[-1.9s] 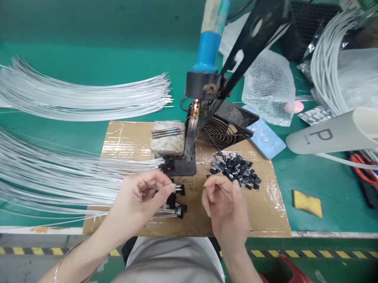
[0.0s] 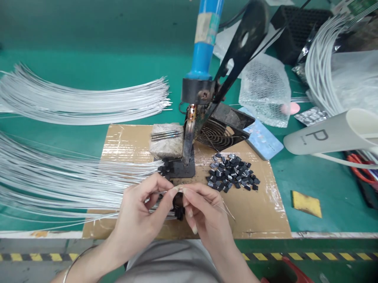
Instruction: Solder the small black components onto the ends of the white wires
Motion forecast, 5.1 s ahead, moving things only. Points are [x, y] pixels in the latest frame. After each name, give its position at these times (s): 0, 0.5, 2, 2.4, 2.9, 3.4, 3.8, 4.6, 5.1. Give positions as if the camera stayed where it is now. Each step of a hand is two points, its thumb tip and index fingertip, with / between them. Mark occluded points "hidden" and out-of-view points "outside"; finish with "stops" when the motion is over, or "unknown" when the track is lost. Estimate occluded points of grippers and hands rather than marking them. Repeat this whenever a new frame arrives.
thin solder wire: [211, 203] [212, 205] [213, 202] [213, 205] [249, 214] [247, 213] [231, 209] [219, 212] [220, 215]
small bunch of white wires: [81, 187] [83, 186] [83, 187] [83, 187] [84, 187] [85, 187] [85, 187] [89, 186] [89, 186]
small black component: hidden hidden hidden hidden hidden [215, 180] [198, 187] [188, 192] [188, 190]
left hand: [173, 190]/[172, 200] [173, 188]/[174, 198] [173, 189]/[176, 198] [173, 189]/[176, 197] [173, 187]/[175, 189] [173, 188]/[176, 193] [173, 187]/[175, 194] [178, 194]/[179, 200] [177, 192]/[178, 198]
right hand: [185, 189]/[178, 196] [185, 187]/[177, 192] [187, 190]/[182, 194] [187, 189]/[181, 193] [216, 183]/[212, 181] [213, 181]/[216, 181] [191, 192]/[198, 188] [182, 198]/[186, 193] [188, 196]/[188, 188]

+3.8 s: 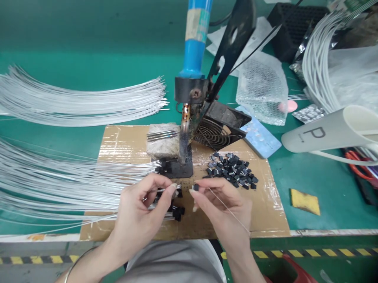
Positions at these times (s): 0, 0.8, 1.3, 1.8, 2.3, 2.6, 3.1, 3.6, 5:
thin solder wire: [229, 209] [217, 212] [217, 215] [220, 212] [212, 208] [211, 206] [211, 203] [210, 203] [208, 202]
small bunch of white wires: [80, 189] [83, 189] [83, 188] [85, 184] [87, 180] [87, 179] [86, 179] [86, 179] [81, 181]
small black component: [196, 187] [185, 192] [185, 190] [183, 180] [183, 172] [183, 170] stops
left hand: [170, 188]/[172, 194] [175, 194]/[176, 201] [174, 193]/[175, 199] [174, 182]/[175, 188] [174, 175]/[174, 180] [175, 172]/[175, 177] stops
right hand: [189, 193]/[195, 188] [179, 199]/[183, 193] [185, 197]/[185, 188] [208, 189]/[207, 206] [191, 186]/[197, 196] [189, 184]/[197, 195] [190, 182]/[197, 194] [190, 184]/[196, 194] [190, 182]/[194, 193]

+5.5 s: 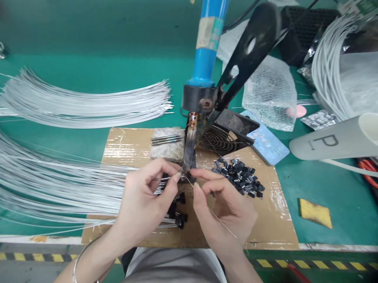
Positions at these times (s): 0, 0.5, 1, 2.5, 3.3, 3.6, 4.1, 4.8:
right hand: [194, 189]/[197, 202] [193, 189]/[195, 201] [194, 189]/[196, 201] [191, 189]/[192, 200] [191, 190]/[191, 198] [191, 190]/[191, 197] [191, 189]/[192, 196] [190, 187]/[191, 194]

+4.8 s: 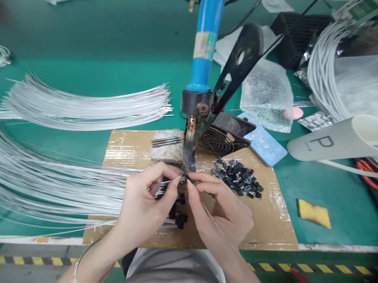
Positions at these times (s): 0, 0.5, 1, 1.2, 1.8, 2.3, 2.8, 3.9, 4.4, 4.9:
thin solder wire: [211, 218] [215, 217] [271, 201] [268, 200] [264, 198] [262, 201] [242, 205] [199, 214] [208, 217] [208, 217]
small bunch of white wires: hidden hidden hidden hidden [58, 127] [45, 135] [23, 148] [63, 174] [73, 175] [74, 177]
left hand: [175, 180]/[179, 188] [170, 182]/[175, 191] [136, 160]/[137, 160] [136, 127]/[137, 128] [131, 121]/[127, 125] [126, 125]/[123, 129] [121, 169]/[115, 176] [172, 199]/[169, 212] [174, 197]/[169, 207] [171, 198]/[170, 211]
right hand: [190, 187]/[190, 194] [198, 188]/[198, 195] [293, 197]/[258, 185] [286, 194]/[255, 186] [277, 190]/[250, 187] [275, 194]/[248, 190] [246, 198]/[225, 202] [187, 197]/[186, 213] [191, 196]/[176, 199] [181, 200]/[177, 201]

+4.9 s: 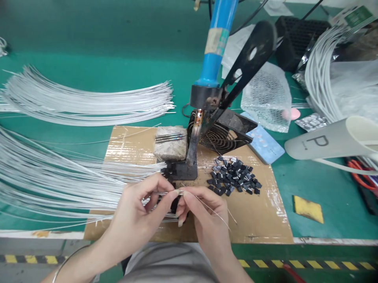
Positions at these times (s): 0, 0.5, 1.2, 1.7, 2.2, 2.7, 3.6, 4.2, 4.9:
thin solder wire: [211, 209] [211, 206] [211, 206] [216, 217] [216, 212] [216, 206] [218, 206] [216, 211] [216, 205]
right hand: [185, 194]/[180, 195] [186, 195]/[182, 201] [187, 192]/[182, 195] [187, 195]/[184, 193] [183, 193]/[182, 194] [188, 192]/[183, 194] [194, 189]/[187, 189] [185, 194]/[183, 195] [188, 197]/[185, 204]

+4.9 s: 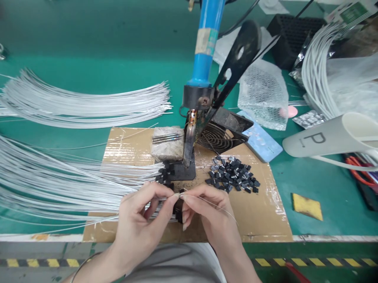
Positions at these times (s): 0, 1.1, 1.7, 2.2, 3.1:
thin solder wire: [213, 204] [212, 202] [239, 208] [239, 213] [218, 209]
small bunch of white wires: [80, 178] [81, 178] [83, 177] [83, 177] [87, 179]
small black component: hidden hidden [213, 171] [205, 184] [188, 191]
left hand: [171, 197]/[174, 207] [172, 193]/[173, 196] [172, 192]/[174, 196] [176, 193]/[177, 197] [181, 195]/[181, 203]
right hand: [185, 197]/[183, 204] [220, 188]/[190, 189] [216, 172]/[212, 175] [204, 183]/[207, 182] [188, 191]/[189, 191]

